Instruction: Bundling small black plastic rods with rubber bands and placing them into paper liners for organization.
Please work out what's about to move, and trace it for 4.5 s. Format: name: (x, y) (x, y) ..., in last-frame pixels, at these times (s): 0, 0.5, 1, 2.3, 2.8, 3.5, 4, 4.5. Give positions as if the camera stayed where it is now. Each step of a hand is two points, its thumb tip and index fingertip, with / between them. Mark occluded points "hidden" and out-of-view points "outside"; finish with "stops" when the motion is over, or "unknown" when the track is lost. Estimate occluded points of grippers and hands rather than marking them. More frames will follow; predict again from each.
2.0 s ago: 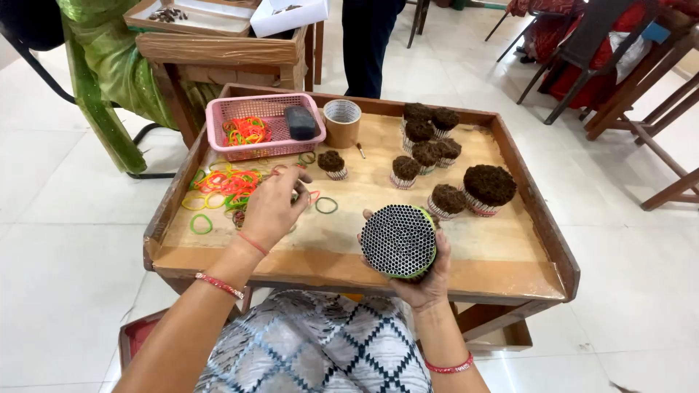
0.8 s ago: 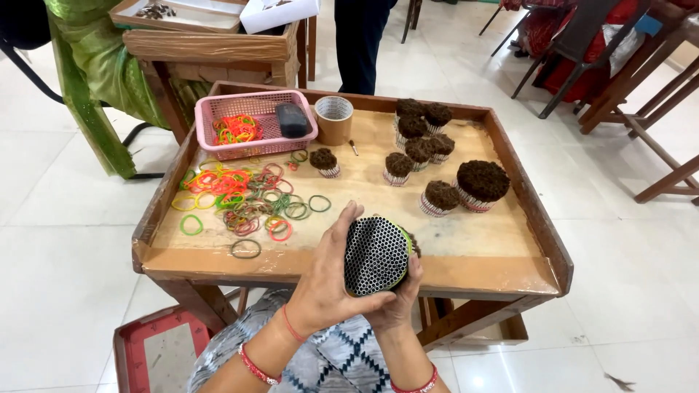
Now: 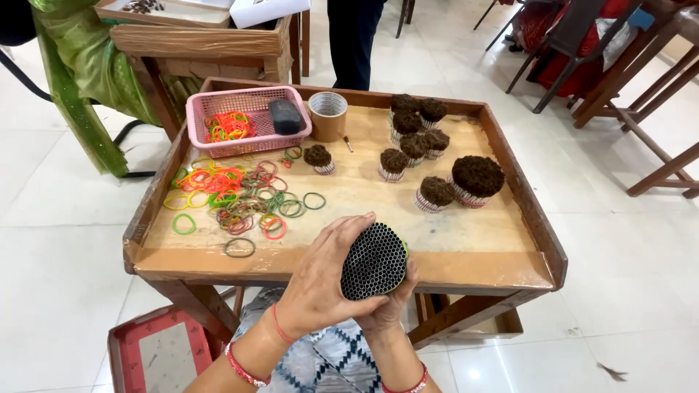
left hand: (383, 302)/(367, 215) (374, 299)/(343, 203) (377, 295)/(347, 198) (371, 298)/(351, 199) (372, 311)/(359, 207) (371, 309)/(376, 216) (365, 304)/(388, 223) (363, 308)/(355, 208)
right hand: (415, 259)/(377, 236) (425, 256)/(377, 224) (421, 258)/(380, 224) (425, 256)/(379, 226) (423, 254)/(377, 227) (412, 255)/(372, 230) (413, 254)/(373, 230) (421, 250)/(369, 220)

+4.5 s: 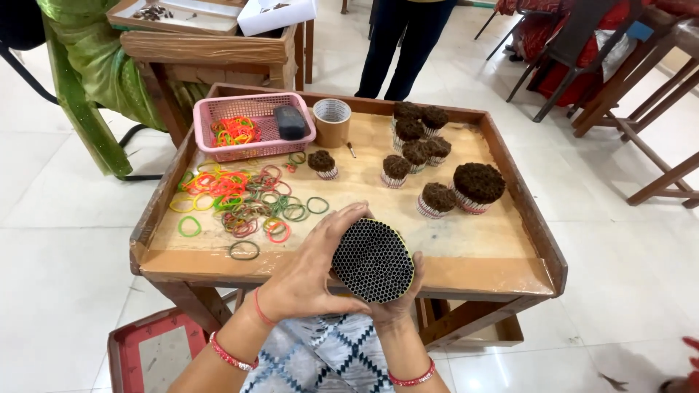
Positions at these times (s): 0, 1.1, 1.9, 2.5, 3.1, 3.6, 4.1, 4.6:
large bundle of black rods: (372, 261) (375, 256) (384, 251) (383, 254) (375, 258) (370, 263) (364, 268) (353, 278)
left hand: (366, 308)/(360, 209) (372, 300)/(360, 205) (389, 296)/(333, 227) (385, 297)/(349, 211) (366, 305)/(359, 207) (356, 312)/(365, 208) (348, 319)/(364, 220) (336, 320)/(361, 226)
right hand: (423, 252)/(372, 223) (424, 252)/(380, 226) (433, 262)/(395, 211) (431, 263)/(391, 213) (425, 257)/(379, 225) (418, 251)/(370, 226) (407, 247)/(362, 231) (392, 247)/(349, 239)

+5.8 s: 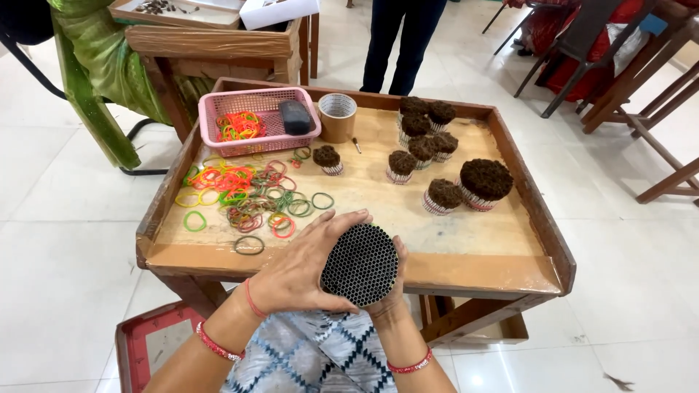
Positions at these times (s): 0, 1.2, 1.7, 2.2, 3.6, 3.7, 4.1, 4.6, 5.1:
large bundle of black rods: (360, 265) (354, 263) (375, 209) (376, 202) (353, 273) (356, 267) (362, 260) (376, 259) (372, 253)
red rubber band: (283, 227) (283, 227) (283, 227) (279, 227) (304, 239) (295, 237) (345, 220) (362, 297) (380, 292)
left hand: (357, 312)/(361, 213) (340, 312)/(347, 215) (292, 285)/(290, 266) (264, 241)/(268, 229) (284, 250)/(289, 225) (292, 258)/(297, 213) (358, 309)/(362, 225) (374, 314)/(330, 256) (370, 316)/(369, 301)
right hand: (400, 237)/(360, 224) (391, 233)/(347, 229) (360, 235)/(374, 179) (363, 223)/(379, 175) (403, 248)/(331, 232) (406, 249)/(335, 230) (372, 270)/(364, 236) (420, 251)/(382, 227) (417, 249)/(372, 226)

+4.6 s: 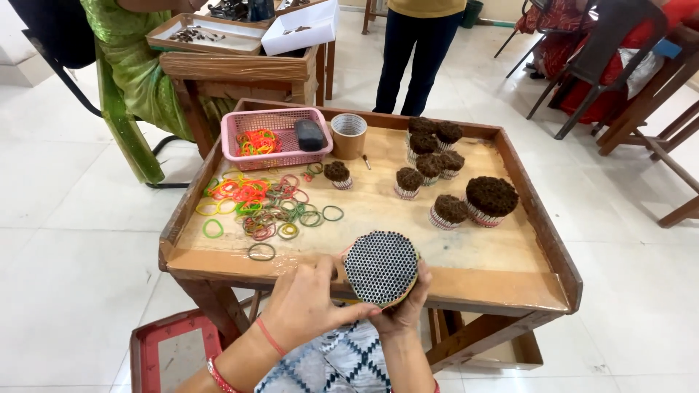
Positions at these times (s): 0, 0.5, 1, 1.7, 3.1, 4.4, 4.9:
large bundle of black rods: (381, 270) (376, 263) (438, 238) (385, 262) (387, 220) (365, 285) (374, 273)
red rubber band: (366, 306) (383, 301) (345, 290) (344, 276) hidden hidden hidden
light green rubber band: hidden hidden hidden hidden hidden (289, 260) (376, 260)
left hand: (378, 321)/(336, 265) (373, 323)/(372, 309) (253, 347)/(264, 353) (368, 322)/(336, 225) (315, 274)/(313, 274) (282, 263)/(289, 257) (375, 314)/(379, 234)
right hand: (423, 262)/(387, 239) (420, 259)/(377, 237) (482, 238)/(456, 208) (396, 289)/(411, 223) (375, 248)/(381, 189) (410, 269)/(342, 246) (390, 287)/(378, 256)

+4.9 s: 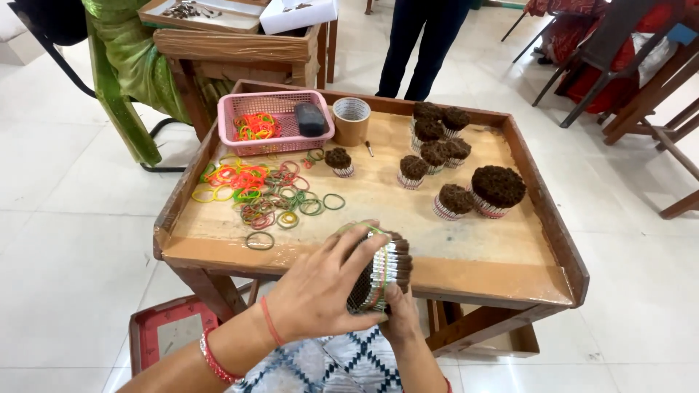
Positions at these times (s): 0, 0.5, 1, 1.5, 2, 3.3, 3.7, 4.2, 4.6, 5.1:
large bundle of black rods: (379, 271) (384, 271) (413, 259) (416, 251) (400, 273) (366, 284) (371, 281) (394, 231) (388, 217) (394, 217)
light green rubber band: (383, 262) (388, 274) (389, 303) (399, 308) (300, 269) (357, 272) (359, 232) hidden hidden hidden
left hand: (380, 318)/(387, 235) (385, 320)/(378, 228) (386, 321)/(354, 287) (387, 345)/(381, 324) (263, 251)/(246, 206) (355, 264)/(361, 238) (362, 256)/(364, 222) (331, 227)/(328, 239) (330, 244)/(327, 248) (320, 244)/(320, 246)
right hand: (395, 287)/(383, 253) (397, 288)/(382, 255) (464, 271)/(427, 233) (461, 265)/(423, 221) (454, 292)/(393, 233) (351, 328)/(376, 255) (345, 322)/(385, 252) (383, 279)/(391, 190) (375, 250)/(389, 189) (380, 243)/(399, 185)

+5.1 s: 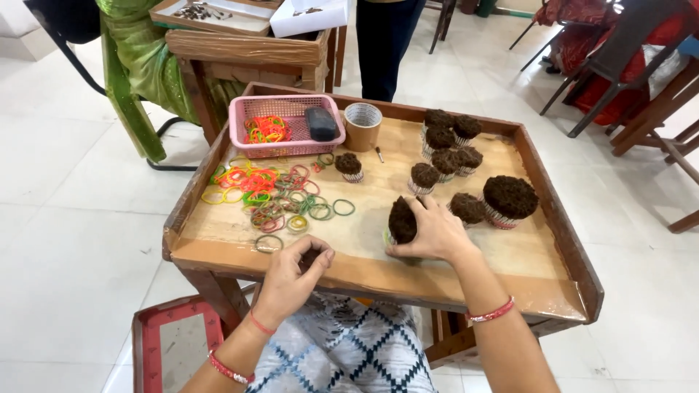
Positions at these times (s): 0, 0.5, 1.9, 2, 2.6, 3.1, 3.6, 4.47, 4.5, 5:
large bundle of black rods: (404, 224) (404, 218) (385, 293) (376, 289) (390, 224) (400, 290) (398, 273) (420, 270) (425, 267) (438, 278)
yellow rubber band: hidden hidden (351, 252) (351, 241) (303, 208) (331, 254) (398, 250) (420, 315) (407, 307) (326, 273)
clump of orange rubber bands: (258, 183) (258, 183) (327, 279) (327, 270) (357, 196) stops
left hand: (330, 250)/(330, 253) (224, 202)/(229, 193) (342, 241)/(352, 234) (345, 234)/(355, 228) (305, 206)/(313, 197) (306, 251)/(308, 250) (395, 325)/(401, 243) (408, 344)/(405, 325) (408, 349)/(404, 329) (276, 265)/(260, 222)
right hand: (390, 251)/(410, 192) (385, 244)/(410, 188) (438, 291)/(370, 256) (422, 287)/(378, 264) (434, 219)/(375, 187) (457, 282)/(373, 249) (409, 299)/(399, 243) (470, 280)/(434, 245) (475, 276)/(437, 239) (495, 296)/(423, 234)

